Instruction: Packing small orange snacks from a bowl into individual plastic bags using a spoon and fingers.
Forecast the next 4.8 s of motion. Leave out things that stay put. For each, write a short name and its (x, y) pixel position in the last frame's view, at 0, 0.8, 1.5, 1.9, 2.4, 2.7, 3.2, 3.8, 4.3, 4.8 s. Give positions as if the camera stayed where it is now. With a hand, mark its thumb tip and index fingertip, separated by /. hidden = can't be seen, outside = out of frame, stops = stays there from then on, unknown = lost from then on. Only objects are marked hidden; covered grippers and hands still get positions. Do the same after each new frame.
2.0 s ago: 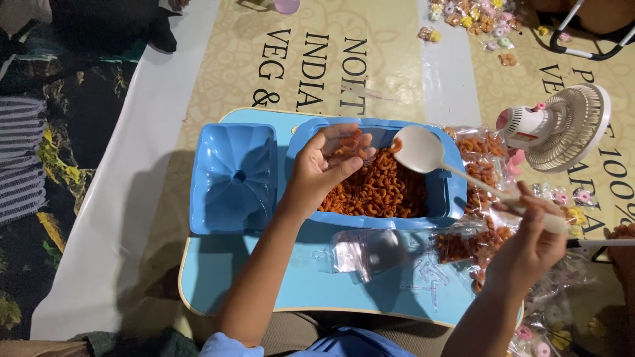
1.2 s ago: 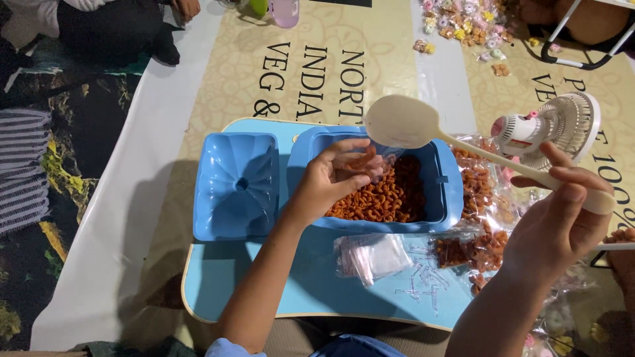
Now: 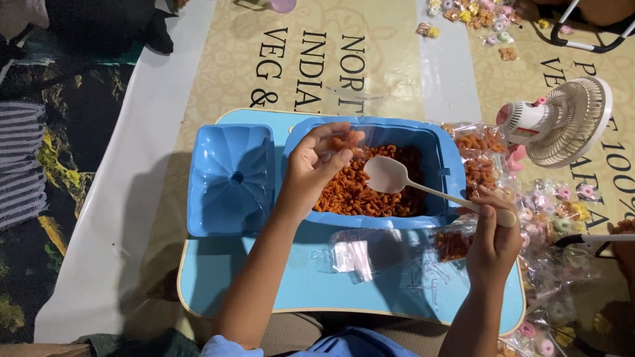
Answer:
cream plastic spoon: (427, 189) (430, 188) (431, 187) (422, 185) (408, 190) (395, 191) (399, 187) (443, 174) (496, 122) (486, 113)
small clear plastic bag with a few orange snacks: (345, 133) (346, 135) (348, 134) (350, 134) (352, 133) (351, 133) (351, 133) (353, 136) (372, 149) (373, 152)
left hand: (351, 153)/(349, 129) (350, 154)/(349, 128) (350, 154)/(350, 130) (351, 154)/(351, 130) (350, 153)/(352, 129) (350, 152)/(351, 129) (350, 152)/(351, 129) (355, 158)/(354, 131) (369, 176)/(373, 144) (370, 178)/(375, 144)
right hand: (489, 207)/(476, 202) (495, 207)/(482, 201) (496, 193)/(481, 191) (484, 187)/(470, 186) (469, 188)/(455, 188) (457, 187)/(444, 188) (461, 177)/(447, 180) (513, 179)/(500, 180) (592, 132)/(575, 133) (589, 120)/(571, 119)

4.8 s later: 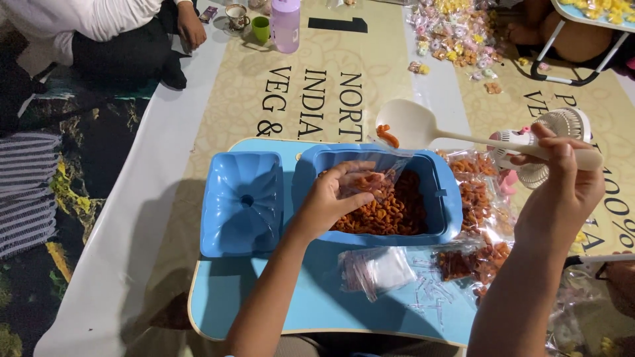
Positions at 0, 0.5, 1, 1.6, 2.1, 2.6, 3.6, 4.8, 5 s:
cream plastic spoon: (471, 140) (470, 148) (495, 157) (422, 195) (413, 198) (415, 197) (454, 192) (485, 164) (481, 160)
small clear plastic bag with a few orange snacks: (375, 174) (368, 174) (357, 162) (353, 155) (353, 157) (354, 158) (362, 167) (374, 175) (374, 177)
left hand: (373, 197)/(376, 167) (371, 194)/(372, 164) (364, 187)/(364, 163) (357, 173)/(357, 154) (357, 175)/(356, 153) (355, 174)/(356, 154) (360, 178)/(363, 163) (370, 189)/(372, 173) (374, 194)/(376, 175)
right hand: (557, 145)/(543, 144) (568, 157)/(547, 152) (587, 190)/(578, 183) (472, 218)/(464, 211) (458, 217)/(449, 212) (466, 206)/(455, 203) (520, 207)/(509, 203) (575, 179)/(554, 177) (575, 178)/(554, 173)

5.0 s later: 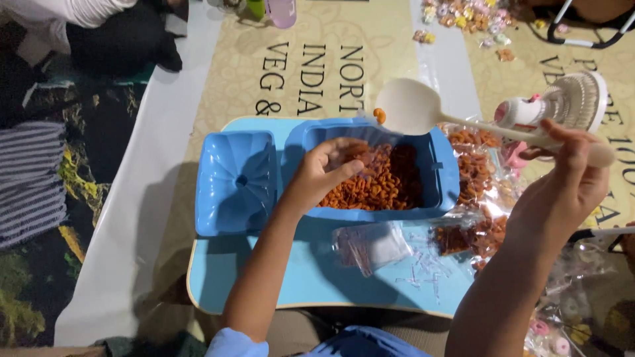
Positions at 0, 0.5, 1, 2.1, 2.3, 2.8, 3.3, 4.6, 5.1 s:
cream plastic spoon: (474, 125) (510, 139) (515, 187) (395, 167) (398, 161) (407, 167) (434, 152) (421, 174) (407, 181)
small clear plastic bag with a few orange snacks: (360, 148) (362, 143) (353, 114) (331, 139) (333, 138) (335, 138) (344, 146) (338, 138) (335, 136)
left hand: (360, 165)/(364, 146) (361, 159)/(364, 136) (352, 128)/(349, 105) (336, 153)/(337, 128) (335, 153)/(337, 130) (335, 156)/(336, 131) (344, 165)/(347, 136) (334, 154)/(339, 129) (333, 152)/(338, 128)
right hand: (576, 138)/(554, 135) (628, 185)/(606, 173) (614, 229)/(600, 221) (436, 188)/(424, 181) (442, 179)/(433, 174) (456, 172)/(442, 173) (496, 161)/(483, 166) (472, 194)/(461, 193) (462, 195)/(448, 194)

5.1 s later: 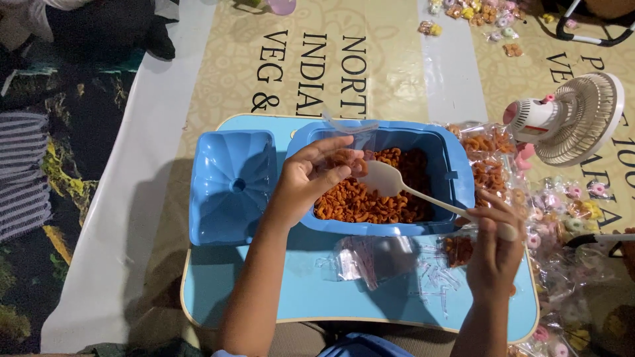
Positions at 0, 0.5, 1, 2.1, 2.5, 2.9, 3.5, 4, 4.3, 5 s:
cream plastic spoon: (425, 197) (438, 195) (389, 214) (402, 208) (449, 195) (437, 201) (413, 204) (396, 194) (399, 195) (427, 206)
right hand: (487, 218)/(470, 214) (497, 236)/(484, 225) (434, 246)/(430, 249) (449, 231)/(438, 227) (508, 231)/(496, 224) (492, 225)/(484, 222) (470, 228)/(463, 220) (450, 203)/(442, 203) (456, 193)/(443, 197) (487, 200)/(477, 202)

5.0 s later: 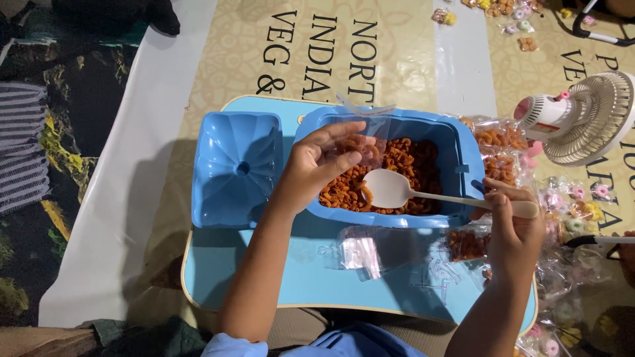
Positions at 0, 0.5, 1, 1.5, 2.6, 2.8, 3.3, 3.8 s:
cream plastic spoon: (437, 197) (471, 175) (518, 138) (515, 155) (457, 183) (442, 180) (428, 179) (428, 182)
small clear plastic bag with a few orange snacks: (363, 137) (374, 142) (381, 151) (358, 130) stops
left hand: (358, 156)/(364, 127) (365, 162)/(372, 132) (372, 173)/(379, 141) (359, 156)/(361, 120) (358, 151)/(362, 125) stops
right hand: (500, 194)/(490, 195) (547, 184)/(535, 189) outside/(632, 159) (614, 187)/(600, 184) (512, 207)/(500, 206) (490, 202)/(482, 199) (477, 196)/(471, 194) (480, 193)/(474, 195)

